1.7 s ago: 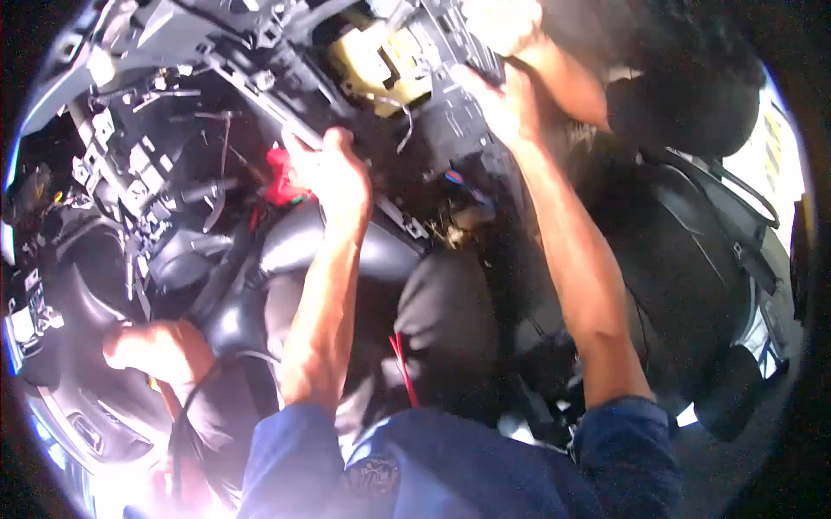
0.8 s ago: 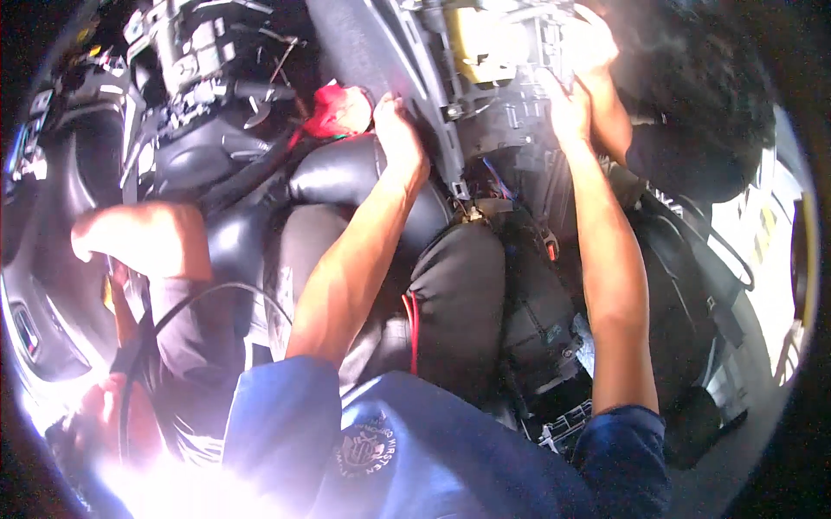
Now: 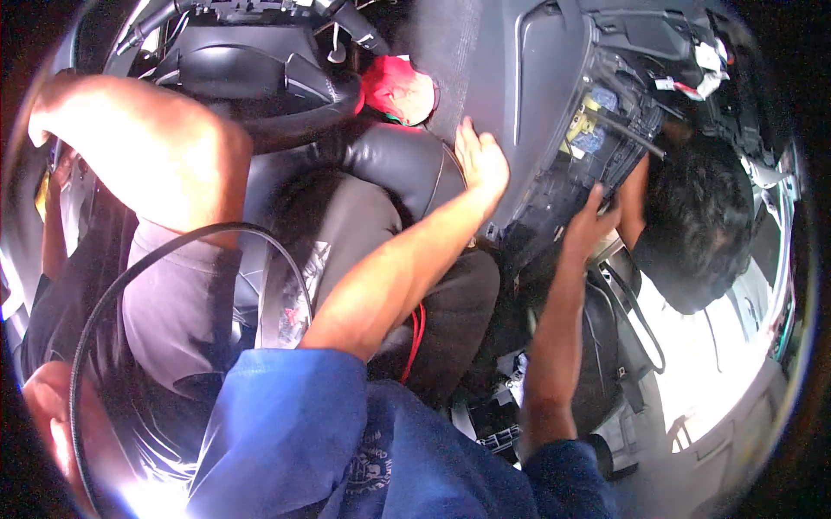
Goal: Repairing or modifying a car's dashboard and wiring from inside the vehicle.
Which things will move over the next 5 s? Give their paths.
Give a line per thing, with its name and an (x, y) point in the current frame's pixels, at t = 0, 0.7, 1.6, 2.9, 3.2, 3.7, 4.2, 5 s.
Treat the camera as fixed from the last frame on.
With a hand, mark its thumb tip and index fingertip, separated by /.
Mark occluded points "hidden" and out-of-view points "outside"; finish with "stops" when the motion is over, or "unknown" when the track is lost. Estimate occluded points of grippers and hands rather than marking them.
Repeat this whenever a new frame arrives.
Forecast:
gray plastic center console frame: (571, 149) (576, 143) (580, 138) (583, 158) (556, 144) (535, 137) (538, 137) (548, 127)
left hand: (484, 133)/(464, 117) (494, 152)/(466, 138) (499, 142)/(472, 126) (545, 226)/(496, 183) (525, 187)/(484, 120) (500, 128)/(491, 116) (510, 134)/(494, 121) (513, 186)/(540, 161)
right hand: (597, 186)/(619, 191) (514, 187)/(503, 193) (511, 188)/(517, 180) (505, 208)/(504, 216) (477, 205)/(487, 198) (584, 158)/(580, 160) (590, 156)/(581, 156) (588, 154)/(578, 152)

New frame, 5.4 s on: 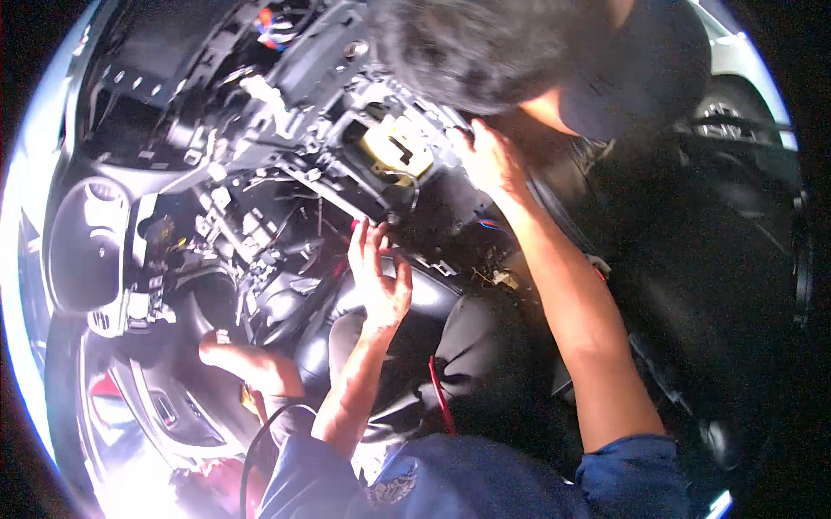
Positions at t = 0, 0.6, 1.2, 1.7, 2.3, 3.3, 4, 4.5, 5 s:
gray plastic center console frame: (405, 175) (443, 154) (458, 160) (418, 169) (415, 180) (401, 169) (402, 176) (423, 178) (415, 180)
red and blue wire bundle: (490, 223) (490, 223) (490, 223) (490, 223) (490, 223) (490, 223) (490, 223) (505, 228) (519, 226)
left hand: (396, 257)/(380, 224) (296, 156)/(299, 148) (322, 88)/(324, 88) (431, 100)/(436, 97) (378, 128)/(384, 123) (323, 165)/(329, 154) (389, 275)/(387, 237) (390, 251)/(399, 230) (407, 236)/(408, 232)
right hand: (451, 132)/(477, 122) (481, 115)/(503, 106) (490, 119)/(513, 118) (473, 133)/(506, 133) (466, 135)/(502, 145) (463, 124)/(493, 123) (471, 261)/(475, 247) (497, 255)/(503, 242) (458, 235)/(463, 228)

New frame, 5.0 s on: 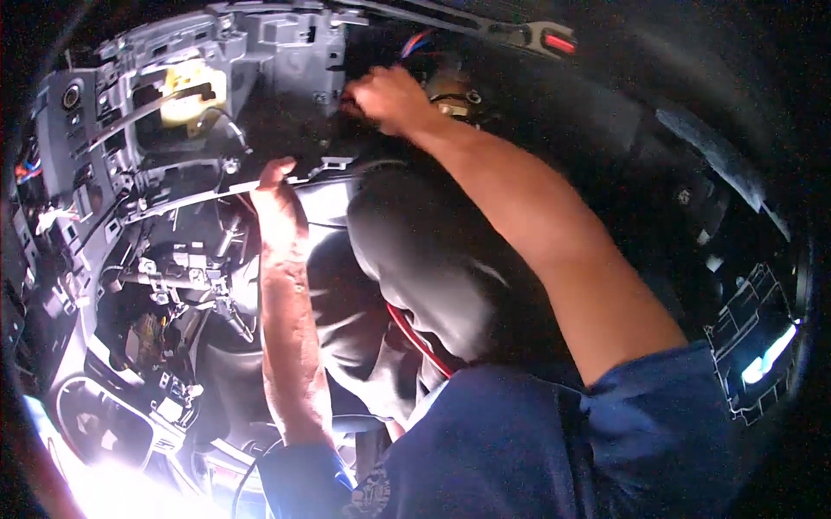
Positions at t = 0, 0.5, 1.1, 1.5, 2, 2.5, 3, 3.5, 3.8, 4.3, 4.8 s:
gray plastic center console frame: (227, 110) (220, 112) (196, 123) stops
red and blue wire bundle: (413, 47) (376, 43) (382, 55) (387, 65) stops
left hand: (278, 163)/(281, 156) (290, 159)/(300, 150) (292, 211)/(264, 196) (294, 200)/(283, 201) (316, 173)/(303, 165) (310, 182)/(297, 173) (310, 187)/(299, 185) (310, 187)/(298, 185) (311, 186)/(302, 180) (305, 186)/(293, 179) (311, 187)/(293, 173)
right hand: (351, 106)/(353, 94) (378, 72)/(395, 49) (378, 54)/(381, 40) (368, 197)/(388, 167) (254, 207)/(253, 185) (259, 209)/(263, 196) (252, 212)/(260, 199) (236, 211)/(245, 198) (240, 197)/(244, 184) (210, 179)/(207, 163) (159, 177)/(163, 166)

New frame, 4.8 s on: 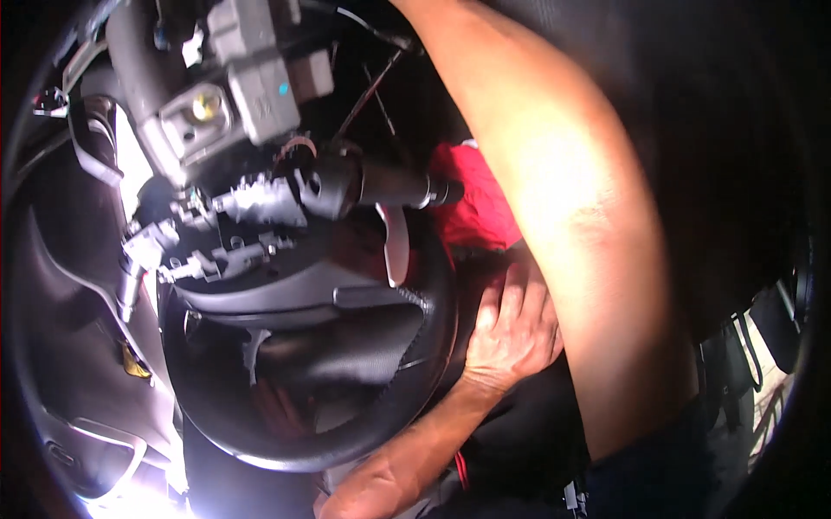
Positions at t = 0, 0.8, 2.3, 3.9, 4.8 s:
left hand: (556, 321)/(549, 278) (559, 325)/(547, 291) (464, 262)/(518, 232) (643, 262)/(593, 211) (651, 255)/(626, 217)
right hand: outside outside (504, 279)/(502, 273) (717, 276)/(727, 263) (729, 220)/(726, 209)

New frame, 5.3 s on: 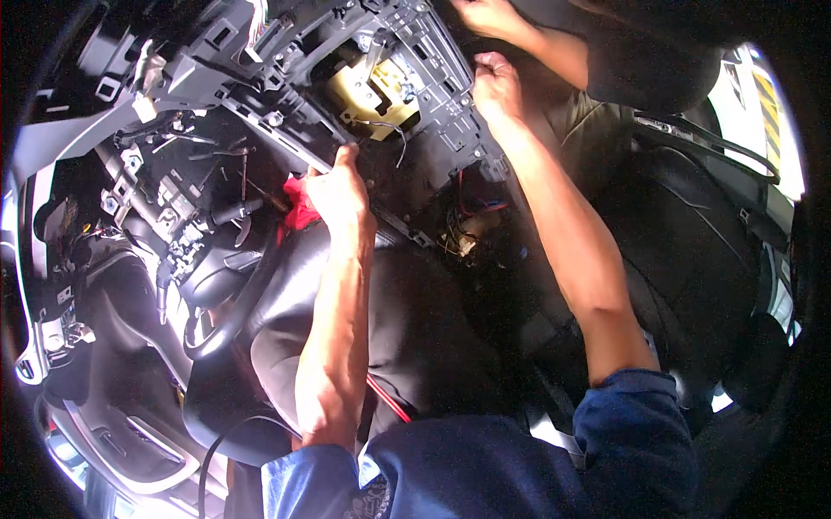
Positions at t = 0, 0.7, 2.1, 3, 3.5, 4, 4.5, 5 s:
left hand: (350, 142)/(343, 144) (347, 135)/(328, 143) (362, 126)/(333, 141) (361, 125)/(332, 141) (362, 125)/(337, 142) (365, 124)/(330, 135) (353, 135)/(317, 146) (350, 134)/(315, 147)
right hand: (479, 64)/(474, 59) (471, 50)/(468, 45) (446, 93)/(434, 89) (440, 92)/(436, 85) (442, 92)/(443, 84) (453, 87)/(448, 80) (436, 96)/(427, 80) (428, 94)/(423, 85)

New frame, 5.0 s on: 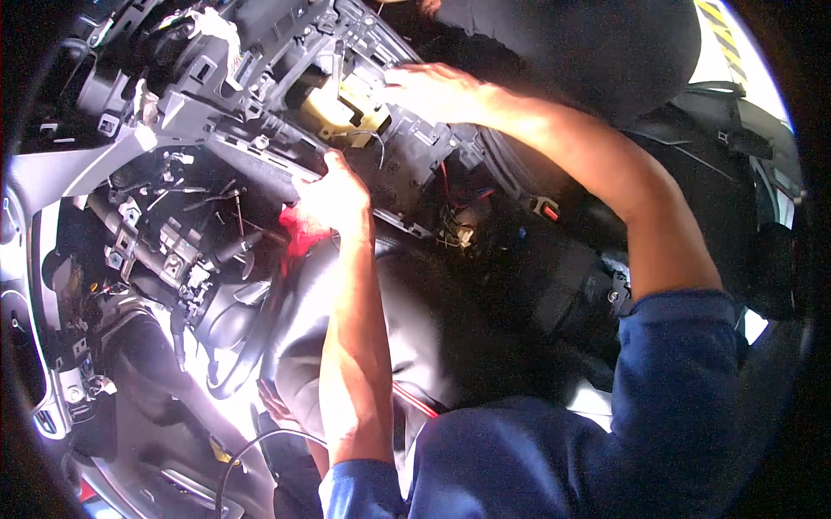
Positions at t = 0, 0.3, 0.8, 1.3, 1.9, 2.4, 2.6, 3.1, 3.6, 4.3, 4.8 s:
left hand: (332, 152)/(301, 172) (343, 143)/(310, 161) (293, 222)/(311, 218) (374, 230)/(380, 208) (371, 202)/(317, 191) (386, 204)/(348, 174) (389, 202)/(341, 174) (397, 196)/(327, 174) (401, 193)/(334, 171) (411, 185)/(346, 164) (384, 233)/(371, 210)
right hand: (394, 101)/(388, 95) (414, 97)/(398, 82) (408, 100)/(392, 89) (392, 268)/(379, 240) (383, 160)/(380, 152) (363, 150)/(355, 140) (359, 152)/(353, 144) (367, 150)/(360, 144) (377, 146)/(368, 134) (376, 132)/(377, 119) (297, 223)/(302, 215)

